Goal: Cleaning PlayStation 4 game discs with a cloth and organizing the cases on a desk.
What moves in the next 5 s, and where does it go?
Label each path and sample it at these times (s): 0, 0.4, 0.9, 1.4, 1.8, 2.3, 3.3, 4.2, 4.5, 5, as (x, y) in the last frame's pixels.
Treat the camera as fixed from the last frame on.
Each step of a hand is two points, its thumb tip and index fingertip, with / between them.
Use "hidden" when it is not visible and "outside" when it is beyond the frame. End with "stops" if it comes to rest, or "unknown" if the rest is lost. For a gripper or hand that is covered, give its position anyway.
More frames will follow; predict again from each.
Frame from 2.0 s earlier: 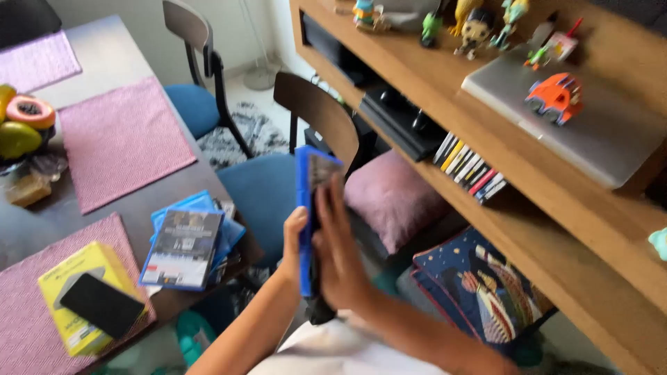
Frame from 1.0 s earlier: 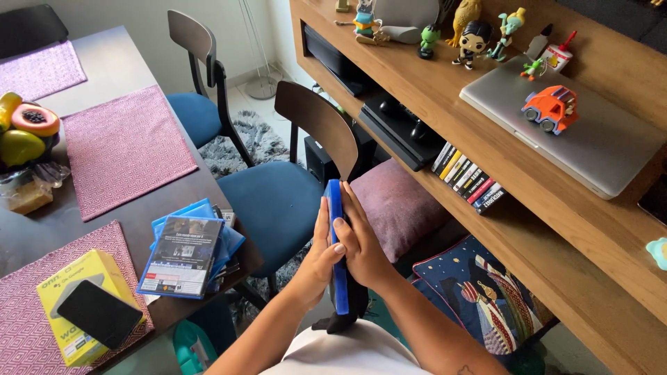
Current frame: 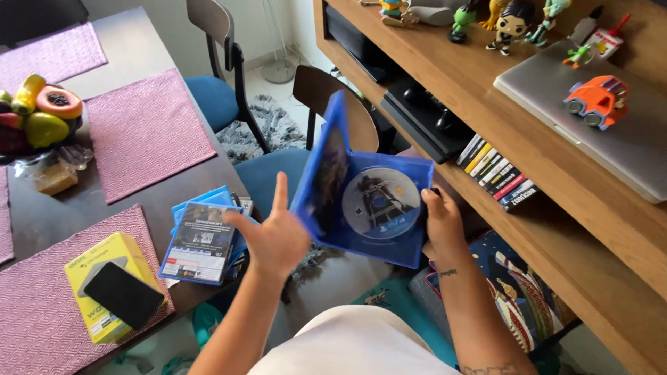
Bloodborne PS4 game case: (360, 198) (371, 201) (322, 205) (314, 211) (298, 205) (309, 207) (295, 186) (310, 189) (319, 196) (327, 200)
black cleaning cloth: (434, 194) (407, 244) (397, 267) (395, 275) (396, 262) (329, 227) (356, 268) (352, 280) (370, 220) (395, 199)
Bloodborne game disc: (380, 203) (370, 209) (357, 216) (355, 225) (344, 225) (357, 228) (343, 212) (359, 223) (360, 241) (370, 244)
left hand: (217, 225)/(285, 176) (343, 245)/(310, 196) (259, 223)/(283, 212) (279, 212)/(292, 219) (279, 213)/(286, 220) (287, 214)/(298, 222) (274, 197)/(284, 209) (290, 202)/(294, 208) (299, 210)/(302, 210) (305, 213)/(313, 210)
right hand: (418, 186)/(407, 195) (412, 194)/(403, 196) (394, 205)/(389, 203) (388, 213)/(388, 207) (393, 219)/(396, 203) (330, 245)/(317, 234) (348, 250)/(342, 239) (335, 264)/(325, 257) (361, 216)/(355, 204) (391, 201)/(383, 187)

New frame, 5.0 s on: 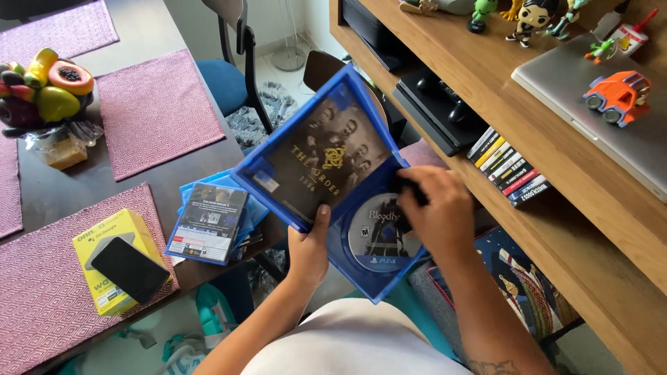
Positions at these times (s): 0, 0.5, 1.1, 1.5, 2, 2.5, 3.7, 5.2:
Bloodborne PS4 game case: (342, 185) (323, 159) (297, 158) (314, 150) (373, 159) (373, 168) (375, 208) (390, 244)
black cleaning cloth: (411, 189) (344, 245) (375, 236) (389, 234) (472, 198) (474, 205) (456, 222) (364, 141)
Bloodborne game disc: (384, 232) (374, 197) (348, 178) (364, 176) (419, 204) (417, 214) (415, 295) (418, 294)
left hand: (320, 198)/(328, 195) (311, 187)/(319, 190) (285, 178)/(292, 185) (300, 173)/(306, 178) (360, 173)/(361, 166) (360, 188)/(359, 173) (366, 214)/(356, 243) (390, 235)/(389, 244)
right hand: (406, 190)/(399, 175) (343, 241)/(332, 235) (372, 235)/(363, 227) (383, 228)/(376, 219) (466, 194)/(464, 181) (467, 199)/(468, 187) (382, 149)/(383, 141) (359, 141)/(354, 134)

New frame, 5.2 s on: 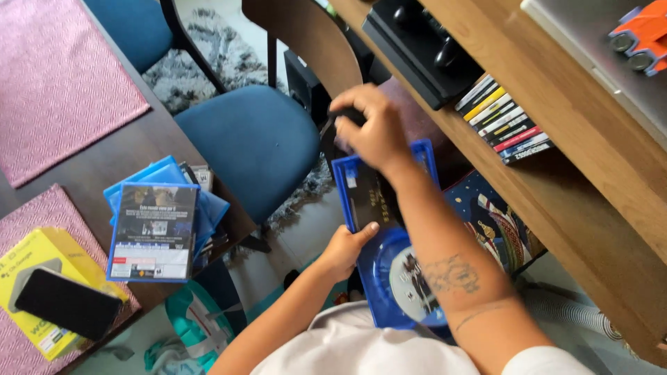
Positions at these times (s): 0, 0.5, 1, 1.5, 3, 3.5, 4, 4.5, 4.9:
Bloodborne PS4 game case: (384, 229) (345, 199) (341, 203) (330, 209) (343, 203) (353, 205) (352, 200) (348, 197) (326, 194)
black cleaning cloth: (346, 119) (545, 200) (427, 271) (494, 268) (404, 260) (406, 250) (405, 244) stops
Bloodborne game disc: (419, 283) (384, 227) (374, 226) (373, 240) (378, 226) (375, 222) (374, 221) (375, 216) (367, 210)
left hand: (383, 220)/(382, 229) (320, 206)/(324, 202) (325, 212)/(330, 214) (324, 221)/(322, 220) (353, 236)/(325, 216) (356, 237)/(328, 217) (355, 235)/(328, 218) (351, 230)/(323, 214) (340, 222)/(310, 203)
right hand: (340, 119)/(333, 111) (541, 158)/(544, 157) (393, 230)/(408, 220) (392, 266)/(390, 238) (383, 226)/(430, 190) (377, 213)/(425, 181) (374, 224)/(434, 180) (378, 213)/(430, 171) (388, 206)/(423, 172)

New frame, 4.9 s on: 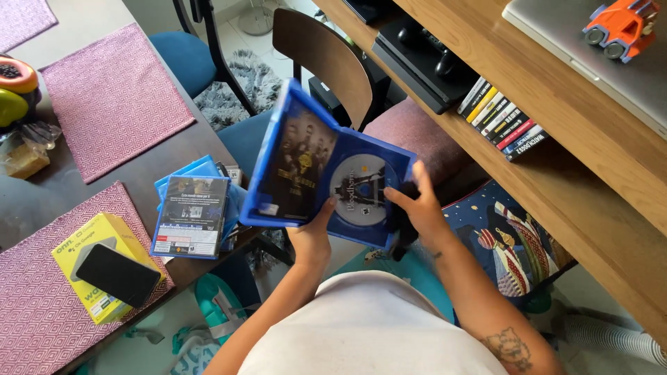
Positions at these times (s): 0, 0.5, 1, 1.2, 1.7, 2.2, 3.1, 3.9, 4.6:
Bloodborne PS4 game case: (328, 175) (324, 171) (363, 175) (363, 182) (365, 177) (398, 203) (559, 219) (527, 159) (536, 149)
black cleaning cloth: (405, 224) (405, 225) (416, 232) (416, 234) (421, 251) (449, 224) (559, 301) (515, 198) (503, 198)
Bloodborne game disc: (364, 190) (359, 185) (393, 185) hidden hidden hidden hidden hidden hidden
left hand: (339, 196)/(314, 180) (335, 197)/(316, 189) (319, 203)/(329, 182) (341, 207)/(328, 181) (345, 206)/(324, 169) (369, 223)/(355, 182) (523, 221)/(521, 213) (524, 166)/(523, 157) (496, 184)/(493, 180)
right hand: (382, 186)/(418, 162) (387, 203)/(388, 188) (404, 205)/(402, 193) (413, 210)/(402, 200) (387, 220)/(392, 230) (445, 168)/(430, 185) (557, 245)/(562, 244) (512, 175)/(528, 161) (504, 185)/(531, 162)

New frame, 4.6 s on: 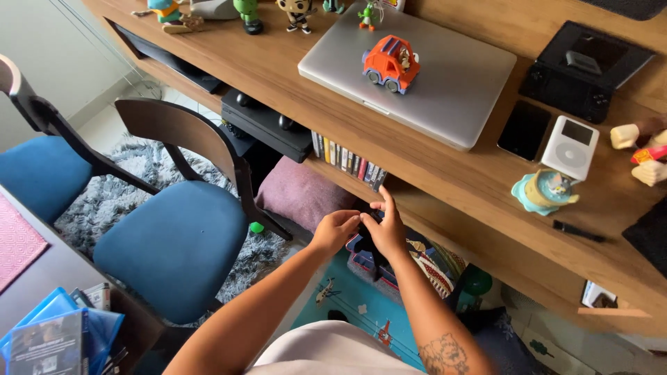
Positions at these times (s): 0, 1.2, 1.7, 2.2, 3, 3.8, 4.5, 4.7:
black cleaning cloth: (369, 229) (175, 339) (158, 334) (130, 324) (104, 310) (106, 306) (91, 320) outside
Days Gone PS4 game case: (46, 346) (46, 346) (42, 348) (174, 353) (176, 311) (209, 277) (210, 269) (169, 282)
left hand: (359, 218)/(360, 212) outside/(13, 368) (58, 371)/outside outside (105, 354)/(157, 338) (143, 317)/(211, 285) (127, 312)/(181, 273) (74, 324)/(154, 274)
right hand: (364, 218)/(382, 188) (159, 342)/(161, 333) (159, 341)/(150, 328) (125, 310)/(140, 256) (123, 339)/(79, 310) (127, 332)/(95, 300) (109, 371)/(81, 327) (156, 313)/(118, 287)

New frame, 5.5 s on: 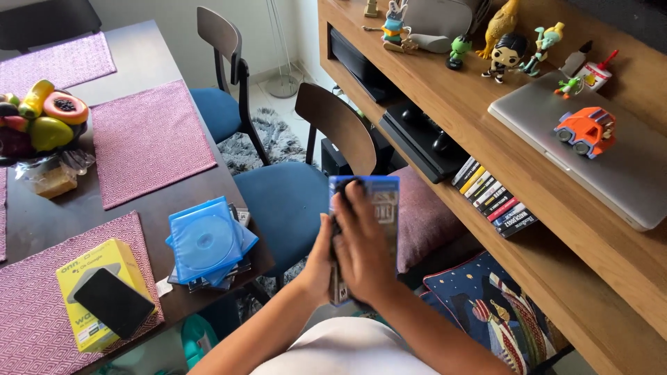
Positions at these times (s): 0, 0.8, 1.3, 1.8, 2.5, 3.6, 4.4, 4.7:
black cleaning cloth: (349, 198) (401, 250) (373, 250) (374, 251) (363, 269) (355, 266) (393, 241) (381, 246)
Days Gone PS4 game case: (364, 237) (361, 242) (325, 225) (319, 214) (324, 206) (331, 247) (355, 236) (346, 226)
left hand: (322, 212)/(371, 225) (348, 230)/(352, 242) (303, 207)/(307, 222) (293, 204)/(304, 206) (290, 207)/(306, 201) (311, 239)/(348, 226) (316, 226)/(336, 211) (318, 223)/(326, 219)
right hand: (340, 235)/(334, 198) (391, 198)/(397, 181) (369, 231)/(370, 229) (370, 221)/(368, 223) (374, 218)/(372, 227) (354, 252)/(352, 212) (388, 190)/(403, 174) (381, 208)/(395, 199)

